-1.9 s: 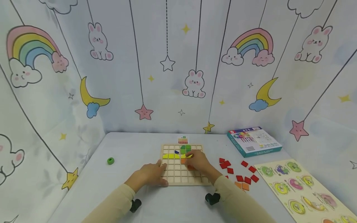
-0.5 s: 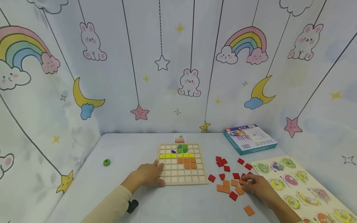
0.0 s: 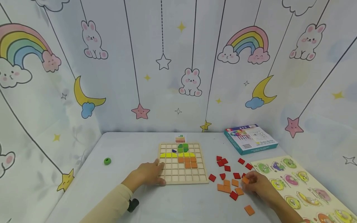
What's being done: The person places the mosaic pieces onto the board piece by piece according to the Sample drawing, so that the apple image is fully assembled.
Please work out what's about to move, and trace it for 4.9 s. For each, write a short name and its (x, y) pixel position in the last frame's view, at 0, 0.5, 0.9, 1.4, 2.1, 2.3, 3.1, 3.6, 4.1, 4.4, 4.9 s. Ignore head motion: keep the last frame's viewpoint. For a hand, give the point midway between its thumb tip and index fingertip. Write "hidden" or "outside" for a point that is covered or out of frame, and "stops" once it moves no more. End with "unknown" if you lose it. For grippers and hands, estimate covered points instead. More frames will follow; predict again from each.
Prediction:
orange square tile: (245, 180) (246, 176) (233, 168) (206, 156) (183, 164) stops
orange square tile: (235, 183) (235, 183) (235, 183) (235, 183) (235, 183) (235, 183) (235, 183) (235, 183) (236, 183) (238, 172) (210, 147)
right hand: (245, 183) (245, 176) (233, 167) (207, 156) (183, 166) (182, 166) (234, 161) (239, 180) (237, 184) (239, 170) (212, 147)

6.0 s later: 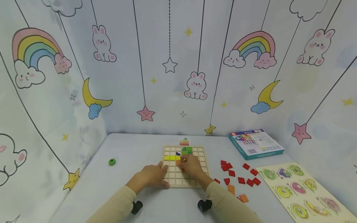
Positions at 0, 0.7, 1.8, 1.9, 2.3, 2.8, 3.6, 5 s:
orange square tile: (244, 198) (244, 198) (248, 190) (248, 184) (222, 163) (189, 168) (178, 168) (179, 168)
right hand: (181, 162) (243, 170) (247, 189) (247, 181) (225, 162) (191, 164) (180, 168) (253, 212)

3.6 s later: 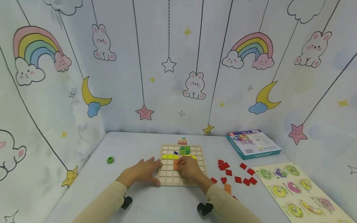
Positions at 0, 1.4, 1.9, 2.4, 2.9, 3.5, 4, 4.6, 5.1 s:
orange square tile: (250, 215) (250, 215) (249, 217) (252, 189) (233, 161) (194, 153) (171, 161) stops
right hand: (178, 166) (248, 210) (250, 217) (252, 187) (235, 159) (195, 154) (172, 161) (181, 154) (228, 161)

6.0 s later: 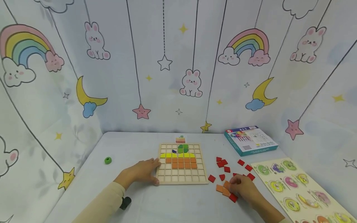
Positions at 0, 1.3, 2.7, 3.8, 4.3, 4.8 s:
orange square tile: (227, 185) (175, 159) (168, 166) stops
orange square tile: (226, 192) (226, 192) (226, 192) (216, 159) (178, 147) (165, 158)
right hand: (230, 186) (176, 158) (233, 186) (217, 158) (180, 148) (166, 158)

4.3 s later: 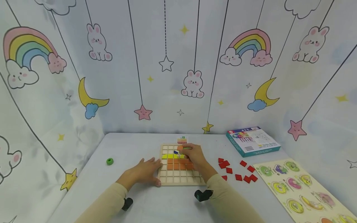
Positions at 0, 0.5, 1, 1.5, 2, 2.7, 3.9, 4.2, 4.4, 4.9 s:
orange square tile: (180, 148) (167, 159) stops
orange square tile: (222, 189) (222, 189) (222, 189) (222, 189) (221, 189) (217, 164) (164, 167) stops
right hand: (182, 149) (168, 159) (171, 157) (215, 164) (222, 189) (219, 162) (165, 168) (168, 165) (186, 159) (250, 153)

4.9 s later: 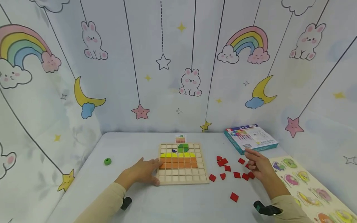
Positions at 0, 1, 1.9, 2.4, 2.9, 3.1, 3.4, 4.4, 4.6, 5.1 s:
red square tile: (242, 161) (241, 161) (193, 151) (162, 171) stops
red square tile: (213, 178) (213, 178) (213, 178) (213, 178) (213, 178) (213, 178) (213, 178) (212, 177) (212, 177) (195, 167)
right hand: (248, 151) (244, 163) (194, 152) (163, 174) (169, 174) (166, 177) (178, 174) (214, 178) (214, 178) (196, 165)

